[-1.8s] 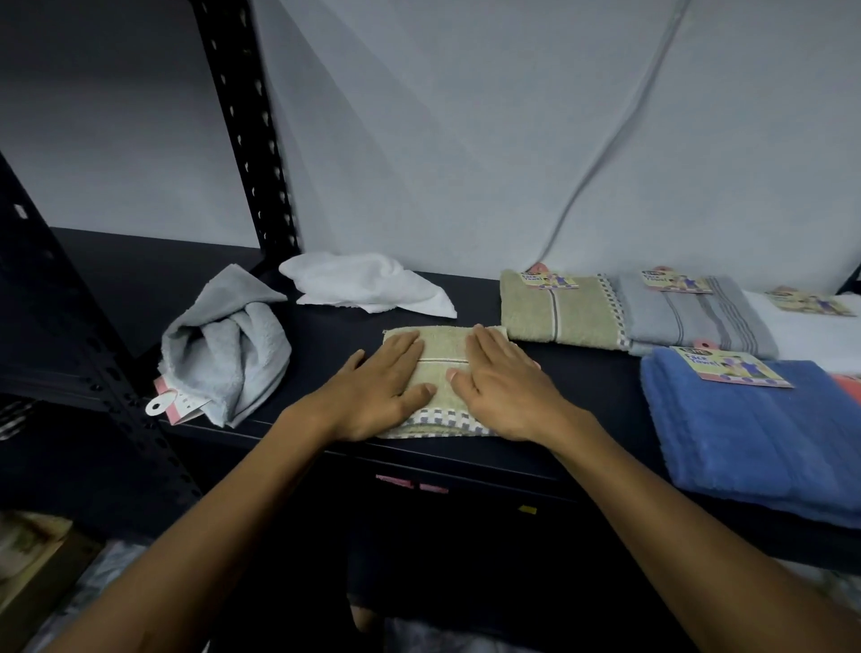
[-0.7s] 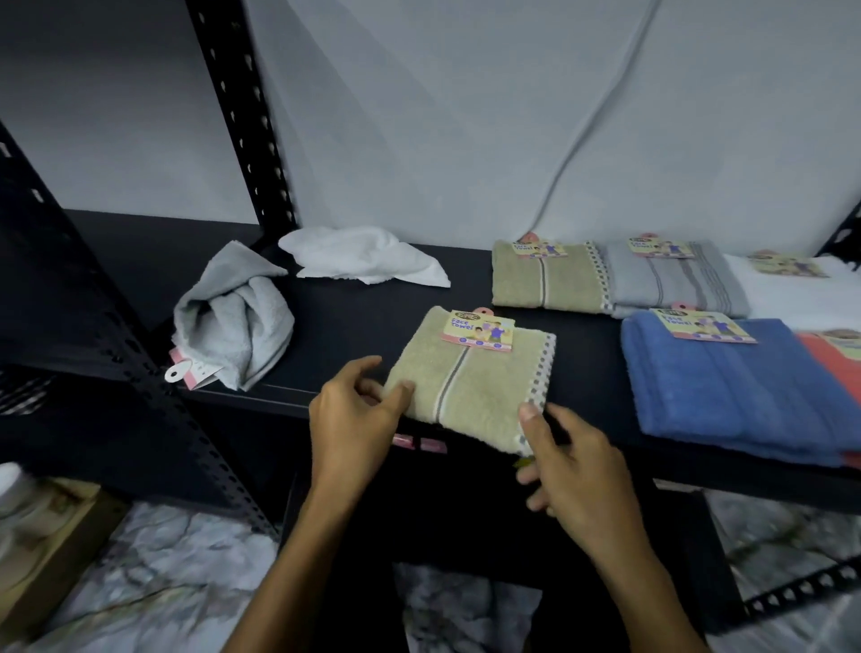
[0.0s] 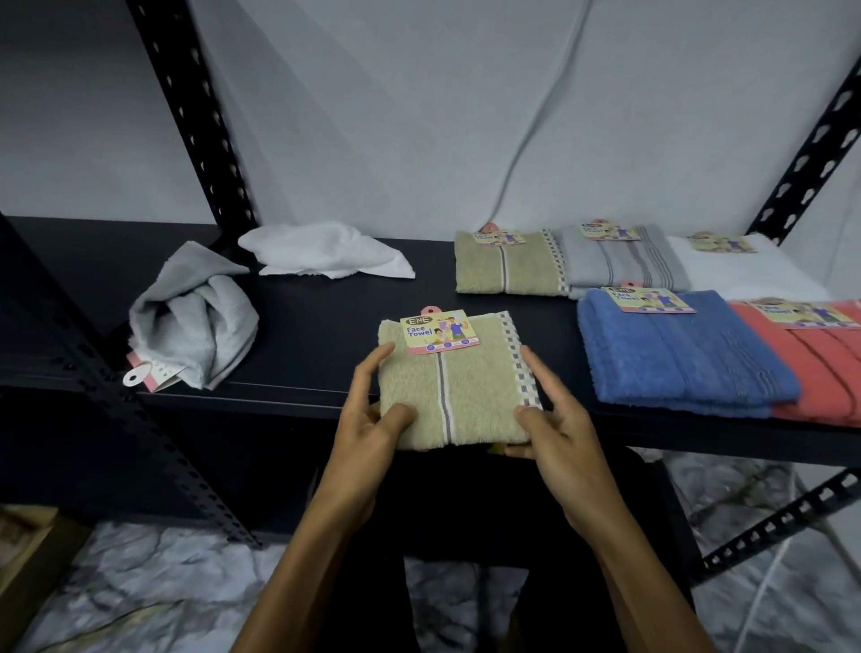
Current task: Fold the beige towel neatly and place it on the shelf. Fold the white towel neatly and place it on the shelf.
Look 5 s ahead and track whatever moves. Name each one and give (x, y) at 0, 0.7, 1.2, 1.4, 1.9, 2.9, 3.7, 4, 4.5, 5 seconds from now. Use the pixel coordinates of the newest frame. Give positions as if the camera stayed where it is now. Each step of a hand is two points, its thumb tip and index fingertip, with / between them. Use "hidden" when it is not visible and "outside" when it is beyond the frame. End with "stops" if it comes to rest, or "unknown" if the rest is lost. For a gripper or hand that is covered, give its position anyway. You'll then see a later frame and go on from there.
beige striped towel: (455, 382) (453, 438) (463, 407) (485, 342) (514, 235) (508, 259) (503, 269) (502, 270) (505, 261) (521, 257)
left hand: (411, 410)/(402, 342) (417, 447)/(408, 384) (430, 428)/(406, 346) (441, 357)/(432, 284) (481, 223)/(472, 180) (485, 245)/(481, 220) (464, 276)/(456, 262) (465, 273)/(456, 248) (439, 263)/(450, 255) (311, 255)/(316, 244)
right hand: (516, 410)/(518, 343) (508, 448)/(494, 387) (519, 425)/(514, 353) (548, 343)/(536, 285) (564, 225)/(557, 183) (509, 212)/(513, 201) (472, 249)/(481, 223) (473, 252)/(481, 225) (473, 246)/(480, 221) (415, 251)/(408, 218)

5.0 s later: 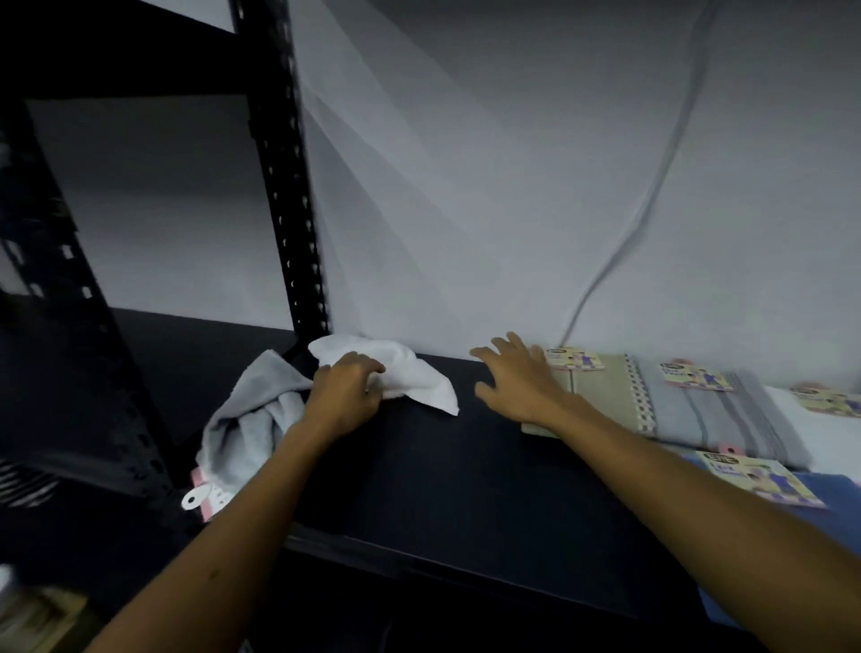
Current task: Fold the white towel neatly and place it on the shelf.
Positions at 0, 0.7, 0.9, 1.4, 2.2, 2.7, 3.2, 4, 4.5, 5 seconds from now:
white face towel: (391, 370) (380, 372) (398, 390) (420, 426) (441, 416) (453, 423) (443, 396) (451, 350) (465, 335) (490, 307)
left hand: (376, 380)/(382, 367) (349, 407)/(334, 367) (356, 405)/(358, 369) (347, 421)/(380, 394) (411, 329)/(415, 335) (427, 400)/(411, 371) (436, 282)/(441, 278) (432, 206)/(415, 157) (451, 208)/(413, 118) (447, 362)/(461, 351)
right hand: (479, 383)/(474, 347) (410, 403)/(396, 381) (432, 427)/(414, 404) (478, 428)/(469, 426) (461, 342)/(457, 348) (474, 376)/(471, 372) (446, 293)/(452, 287) (498, 192)/(500, 154) (486, 212)/(467, 194) (547, 209)/(537, 179)

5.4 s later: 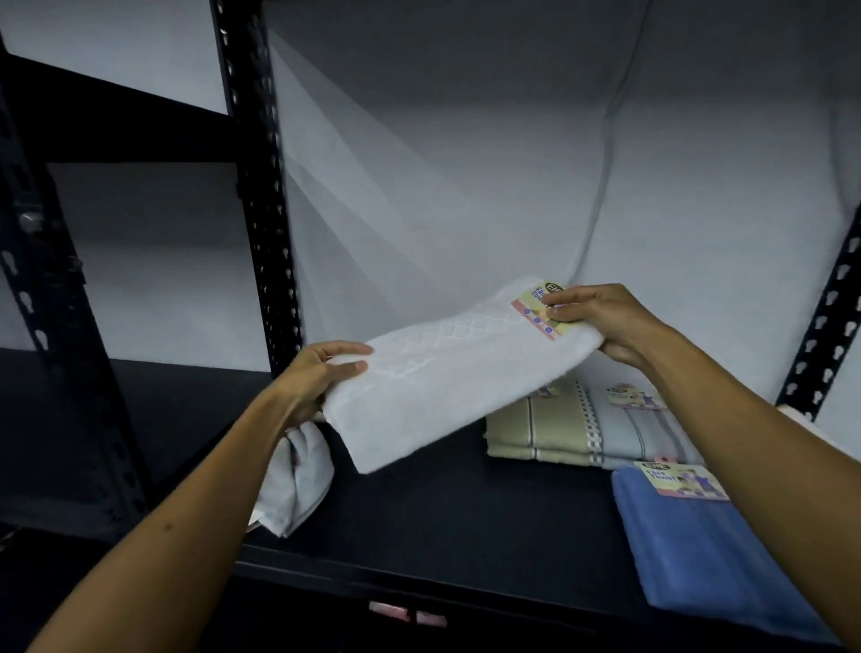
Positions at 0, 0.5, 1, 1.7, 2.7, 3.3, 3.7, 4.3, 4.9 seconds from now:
white face towel: (455, 373) (476, 484) (457, 483) (464, 484) (387, 512) (398, 480) (397, 473) (399, 472) (412, 484)
left hand: (366, 371)/(372, 357) (379, 425)/(387, 405) (350, 465)/(348, 431) (377, 511)/(376, 495) (322, 514)/(288, 537) (381, 481)/(355, 506) (353, 520)/(347, 504) (364, 548)/(362, 540) (356, 577)/(368, 537)
right hand: (548, 322)/(544, 305) (579, 503)/(574, 470) (462, 512)/(462, 469) (503, 544)/(517, 515) (427, 570)/(430, 540) (398, 435)/(413, 425) (408, 450)/(413, 422) (443, 542)/(445, 546) (492, 567)/(473, 545)

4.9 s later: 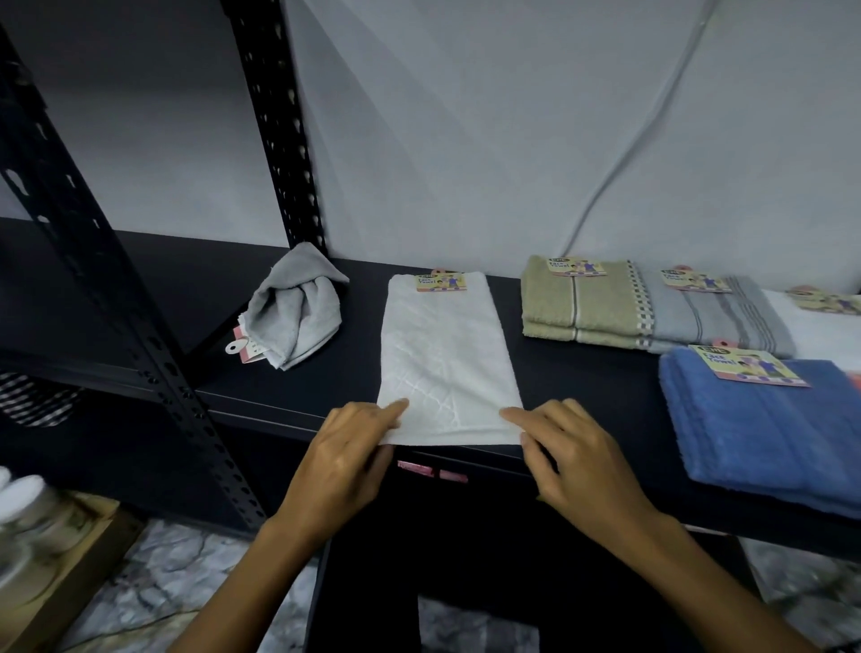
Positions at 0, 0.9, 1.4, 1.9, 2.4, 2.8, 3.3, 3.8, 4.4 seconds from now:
white face towel: (447, 357) (443, 359) (442, 360) (438, 363) (443, 364) (447, 374) (444, 368) (443, 369) (436, 376)
left hand: (390, 439)/(401, 405) (431, 377)/(422, 352) (431, 395)/(414, 355) (426, 361)/(414, 330) (419, 315)/(407, 328) (429, 315)/(412, 289) (408, 294)/(395, 272) (392, 351)/(364, 315) (404, 338)/(392, 306)
right hand: (527, 437)/(508, 417) (456, 377)/(463, 348) (452, 400)/(484, 359) (442, 356)/(451, 336) (456, 319)/(470, 334) (450, 310)/(464, 287) (459, 303)/(457, 289) (483, 345)/(492, 317) (471, 350)/(446, 314)

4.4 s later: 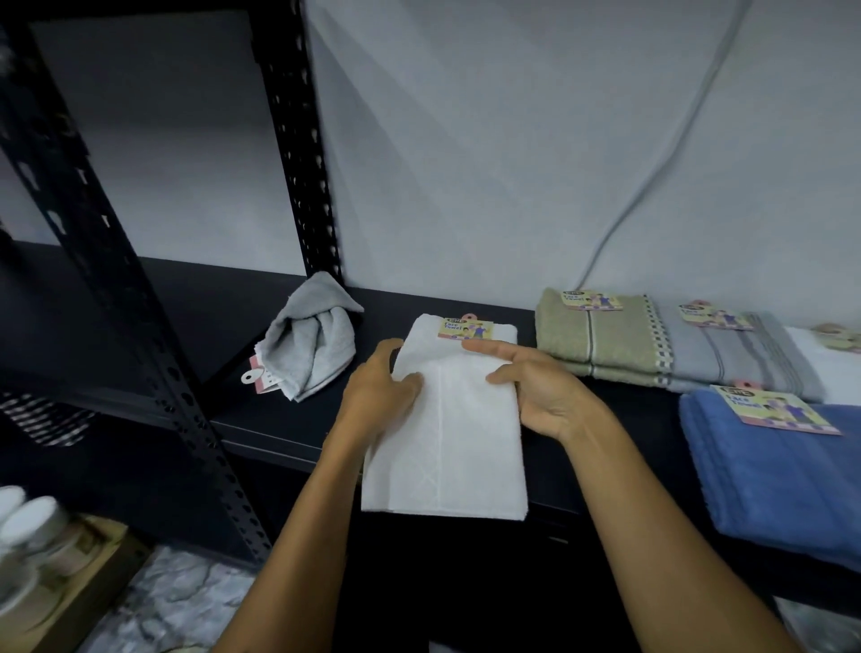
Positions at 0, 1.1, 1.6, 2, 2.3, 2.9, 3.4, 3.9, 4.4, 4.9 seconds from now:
white face towel: (449, 411) (469, 410) (466, 306) (461, 314) (461, 306) (460, 309) (444, 291) (479, 397) (458, 408) (453, 404)
left hand: (417, 372)/(406, 339) (417, 332)/(418, 323) (419, 250)/(413, 225) (433, 240)/(429, 213) (417, 242)/(417, 224) (435, 268)/(411, 261) (419, 312)/(440, 300) (494, 412)/(489, 398) (409, 390)/(388, 362) (431, 360)/(421, 309)
right hand: (485, 386)/(460, 349) (513, 348)/(506, 327) (519, 255)/(530, 254) (524, 249)/(539, 258) (527, 252)/(536, 258) (528, 266)/(518, 264) (514, 297)/(499, 292) (529, 354)/(512, 358) (479, 370)/(493, 349) (477, 352)/(470, 338)

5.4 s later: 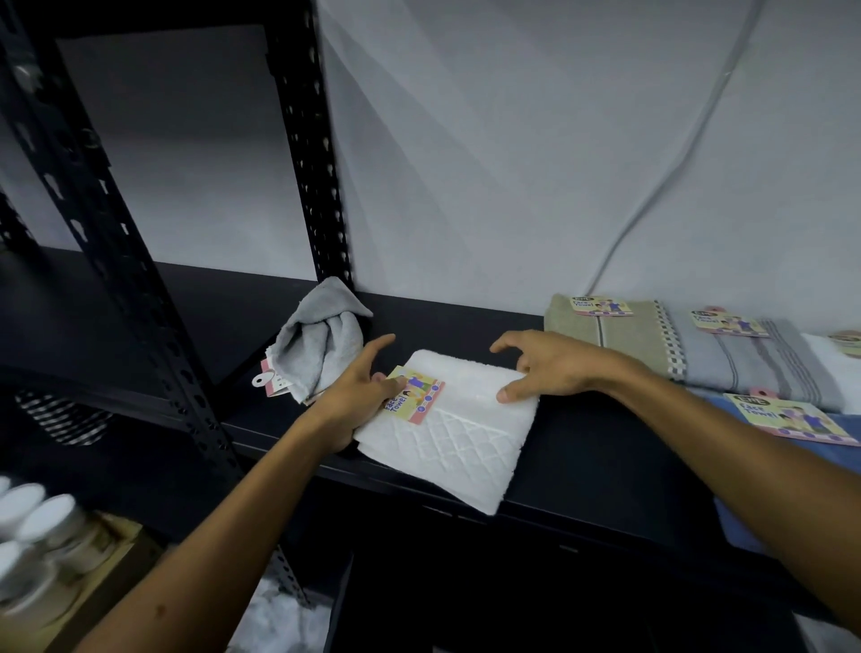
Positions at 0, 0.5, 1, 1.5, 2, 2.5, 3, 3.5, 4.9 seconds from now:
white face towel: (451, 425) (459, 420) (463, 421) (468, 422) (459, 423) (511, 523) (521, 557) (541, 544) outside
left hand: (407, 380)/(396, 337) (420, 367)/(420, 345) (447, 385)/(452, 371) (442, 397)/(439, 361) (418, 454)/(407, 427) (457, 567)/(447, 469) (492, 596)/(467, 485) (512, 570)/(493, 470) outside/(846, 342)
right hand: (496, 396)/(488, 348) (519, 406)/(506, 372) (463, 387)/(475, 365) (453, 420)/(500, 378) (527, 416)/(529, 388) (573, 596)/(578, 503) (577, 577)/(572, 515) (595, 552)/(603, 483) outside

